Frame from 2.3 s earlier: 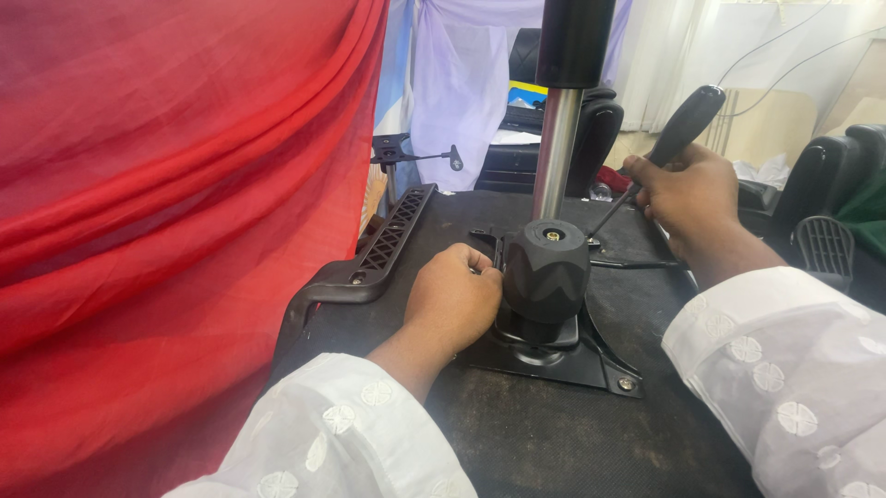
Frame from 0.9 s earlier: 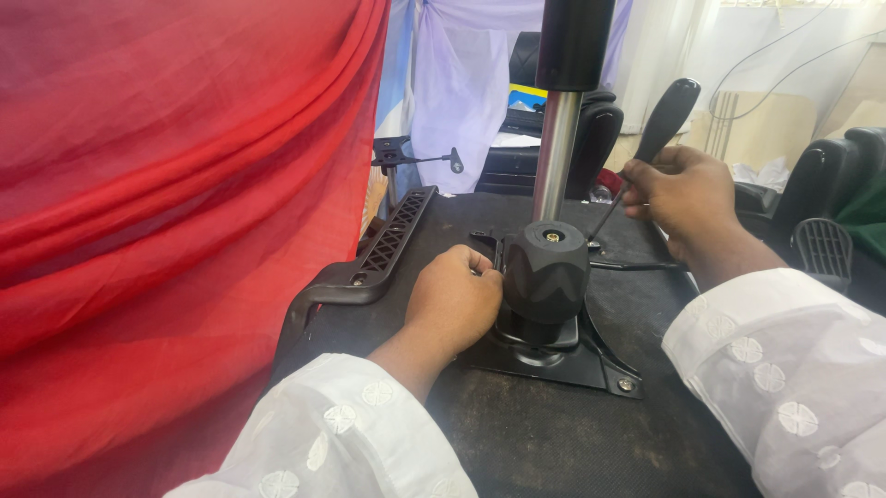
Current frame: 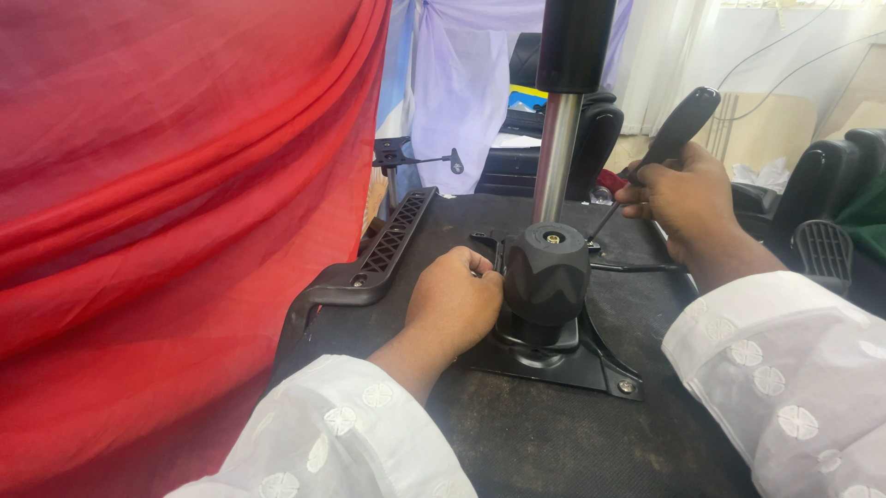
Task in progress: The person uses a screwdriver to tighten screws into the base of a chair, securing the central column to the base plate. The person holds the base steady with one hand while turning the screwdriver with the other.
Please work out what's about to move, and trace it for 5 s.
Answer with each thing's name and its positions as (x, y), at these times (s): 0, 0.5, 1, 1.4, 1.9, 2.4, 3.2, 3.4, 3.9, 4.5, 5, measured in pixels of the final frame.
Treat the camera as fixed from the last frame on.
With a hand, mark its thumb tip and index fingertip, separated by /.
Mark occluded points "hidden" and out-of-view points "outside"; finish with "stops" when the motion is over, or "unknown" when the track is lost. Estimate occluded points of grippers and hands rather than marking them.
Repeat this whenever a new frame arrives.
black-handled screwdriver: (653, 159) (649, 156) (652, 157) (659, 162) (656, 160) (648, 161) (635, 155) (655, 160) stops

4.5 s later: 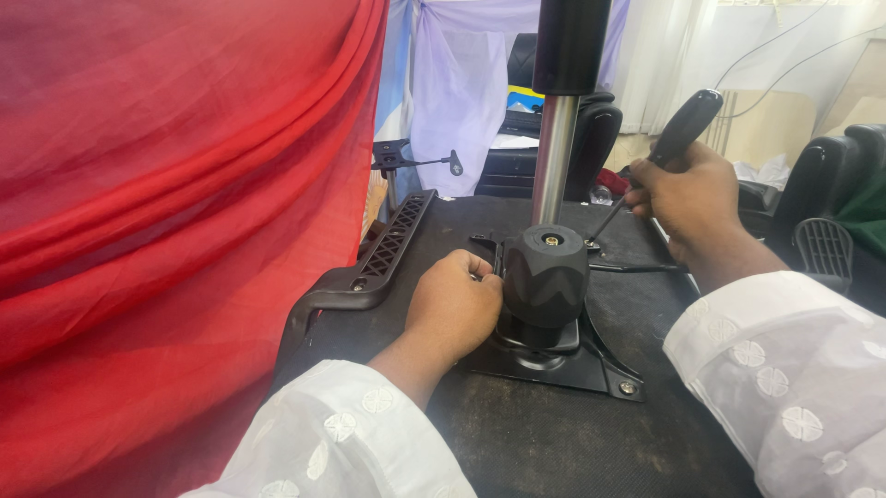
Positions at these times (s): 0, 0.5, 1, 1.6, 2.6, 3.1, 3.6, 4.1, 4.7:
right hand: (634, 168)/(643, 157) (637, 166)/(647, 153) (641, 163)/(648, 153) (641, 169)/(647, 152) (655, 163)/(669, 151) (646, 165)/(653, 159) (646, 169)/(664, 158) (656, 158)/(673, 139) (647, 162)/(656, 152)

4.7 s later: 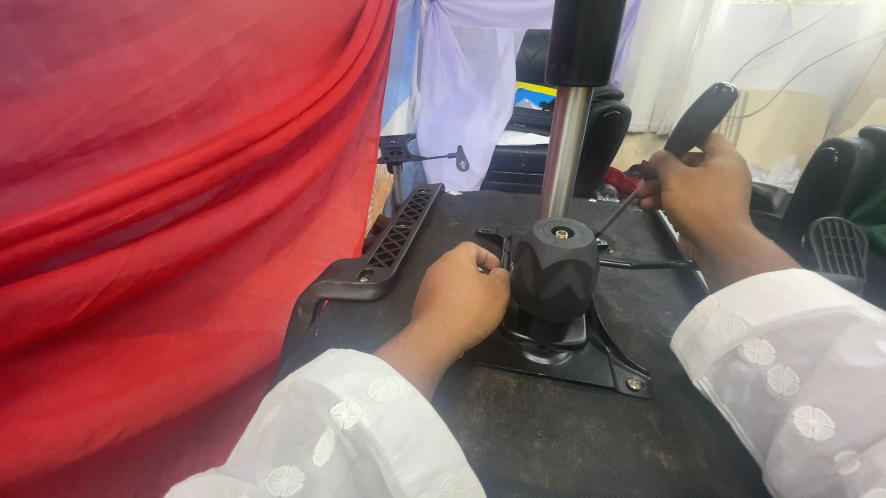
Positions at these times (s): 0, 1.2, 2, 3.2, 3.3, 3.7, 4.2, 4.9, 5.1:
right hand: (654, 158)/(664, 148) (655, 159)/(662, 144) (642, 159)/(651, 157) (650, 166)/(685, 144) (653, 165)/(686, 135) (643, 162)/(656, 159) (639, 161)/(652, 157) (641, 162)/(653, 160) (651, 158)/(652, 151)

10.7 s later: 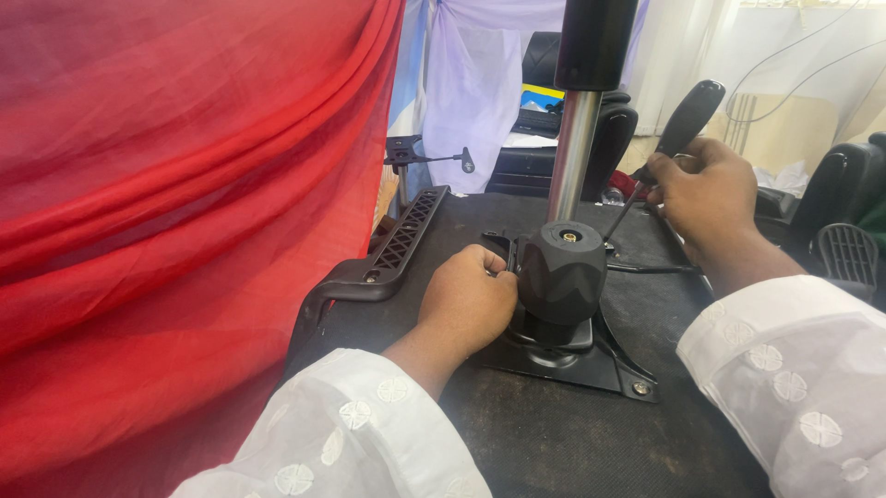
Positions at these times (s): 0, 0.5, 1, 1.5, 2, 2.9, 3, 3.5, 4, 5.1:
black-handled screwdriver: (664, 154) (667, 152) (662, 154) (672, 156) (670, 155) (666, 168) (667, 167) (654, 171) (642, 174) (629, 178)
small silver screw: (609, 246) (610, 244) (610, 245) (611, 246) (609, 246) (601, 245) (598, 245) (590, 244) stops
left hand: (507, 278)/(498, 272) (507, 278)/(498, 273) (508, 278)/(499, 272) (508, 280)/(499, 272) (507, 277)/(498, 269) (448, 251)/(458, 249) (445, 252)/(454, 250) (445, 197)/(450, 189) (471, 196)/(474, 193) (468, 226)/(474, 222)
right hand: (655, 160)/(663, 152) (656, 161)/(665, 149) (649, 165)/(658, 159) (659, 162)/(669, 145) (653, 163)/(665, 153) (636, 169)/(649, 173) (637, 167)/(648, 172) (622, 177)/(620, 180) (611, 177)/(609, 182) (605, 178)/(608, 184)

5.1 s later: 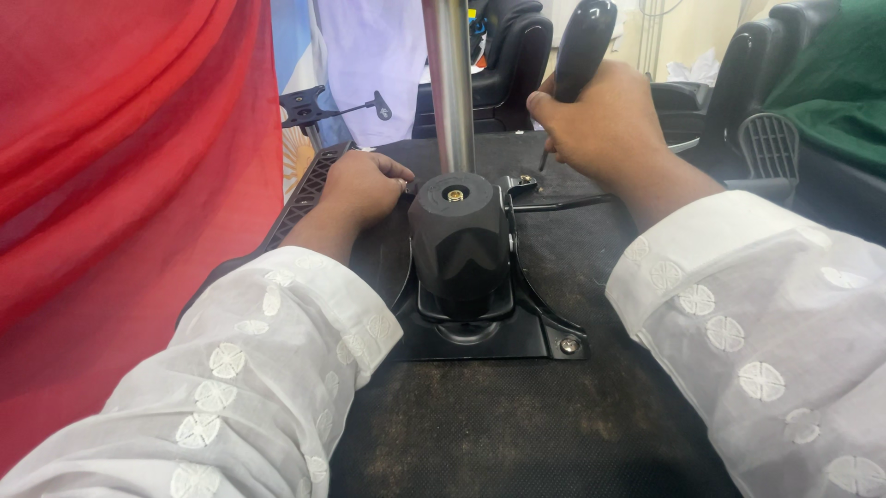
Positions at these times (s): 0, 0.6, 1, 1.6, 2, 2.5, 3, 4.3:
black-handled screwdriver: (565, 94) (575, 91) (571, 99) (494, 37) (425, 48) (415, 52) (420, 66) (404, 71)
small silver screw: hidden hidden (409, 185) (409, 186) (421, 177) (424, 179) (430, 189) (429, 188)
left hand: (399, 183)/(408, 177) (401, 178)/(401, 165) (404, 176)/(407, 164) (399, 182)/(402, 155) (405, 178)/(407, 155) (414, 177)/(420, 165) (428, 173)/(421, 170) (424, 167)/(424, 164)
right hand: (535, 99)/(542, 106) (541, 99)/(545, 100) (537, 108)/(544, 110) (480, 53)/(476, 58) (406, 50)/(423, 55) (397, 61)/(408, 45) (388, 81)/(411, 63) (401, 93)/(403, 76)

